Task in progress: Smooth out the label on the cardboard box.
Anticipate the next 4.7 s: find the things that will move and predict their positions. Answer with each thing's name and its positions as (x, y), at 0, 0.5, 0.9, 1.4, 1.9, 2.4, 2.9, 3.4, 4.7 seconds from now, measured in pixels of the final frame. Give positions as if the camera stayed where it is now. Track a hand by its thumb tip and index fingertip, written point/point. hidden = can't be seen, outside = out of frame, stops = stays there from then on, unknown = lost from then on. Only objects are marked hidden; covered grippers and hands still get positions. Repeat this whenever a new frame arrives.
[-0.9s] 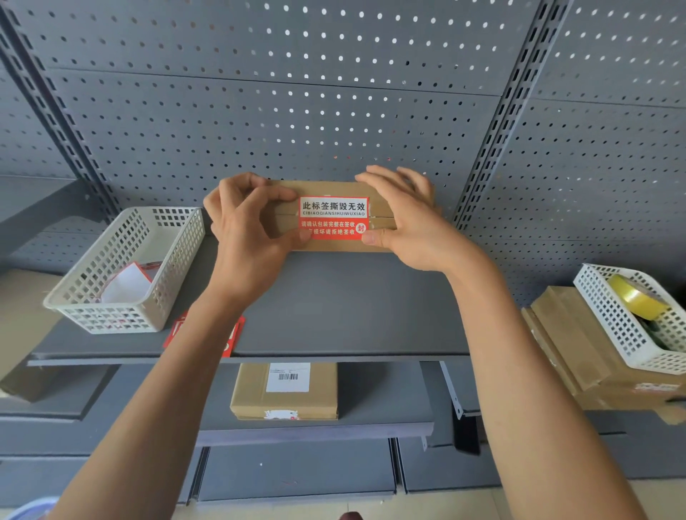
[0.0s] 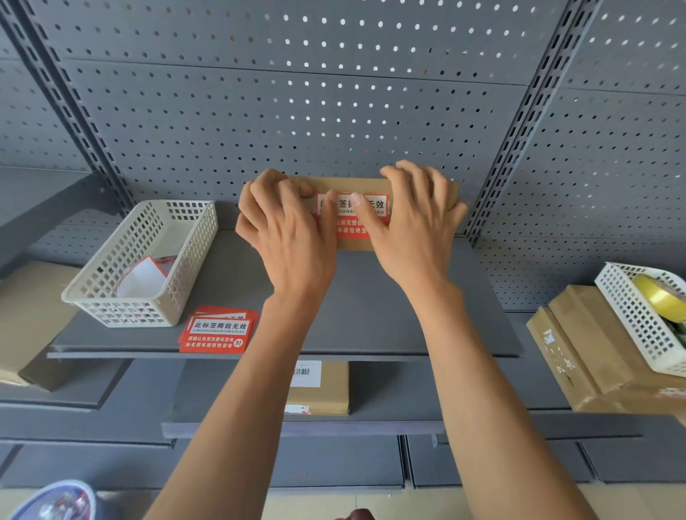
left hand: (327, 192)/(304, 201) (311, 190)/(299, 197) (324, 186)/(300, 195) (311, 190)/(301, 197) (323, 191)/(303, 192) (328, 220)/(302, 190) (330, 237)/(303, 190) (346, 233)/(304, 187) (346, 206)/(304, 190)
right hand: (359, 193)/(386, 176) (393, 180)/(388, 179) (371, 176)/(386, 185) (390, 179)/(384, 182) (382, 187)/(384, 177) (372, 223)/(379, 171) (376, 240)/(378, 172) (359, 233)/(376, 169) (362, 205)/(375, 176)

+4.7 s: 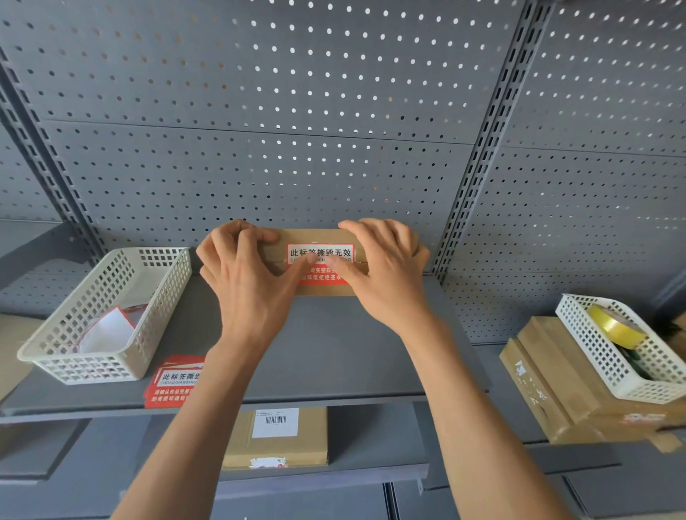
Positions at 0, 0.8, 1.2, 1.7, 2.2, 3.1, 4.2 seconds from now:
brown cardboard box with red and white label: (317, 263) (318, 264) (316, 266) (318, 268) (317, 270) (316, 274) (317, 316)
left hand: (315, 255)/(275, 240) (291, 265)/(274, 241) (292, 287)/(273, 243) (318, 282)/(275, 243) (293, 289)/(273, 248) (294, 295)/(274, 252) (258, 386)/(268, 342)
right hand: (330, 253)/(342, 225) (347, 259)/(344, 221) (349, 283)/(345, 224) (326, 285)/(342, 227) (355, 285)/(347, 231) (359, 248)/(343, 234) (367, 358)/(343, 327)

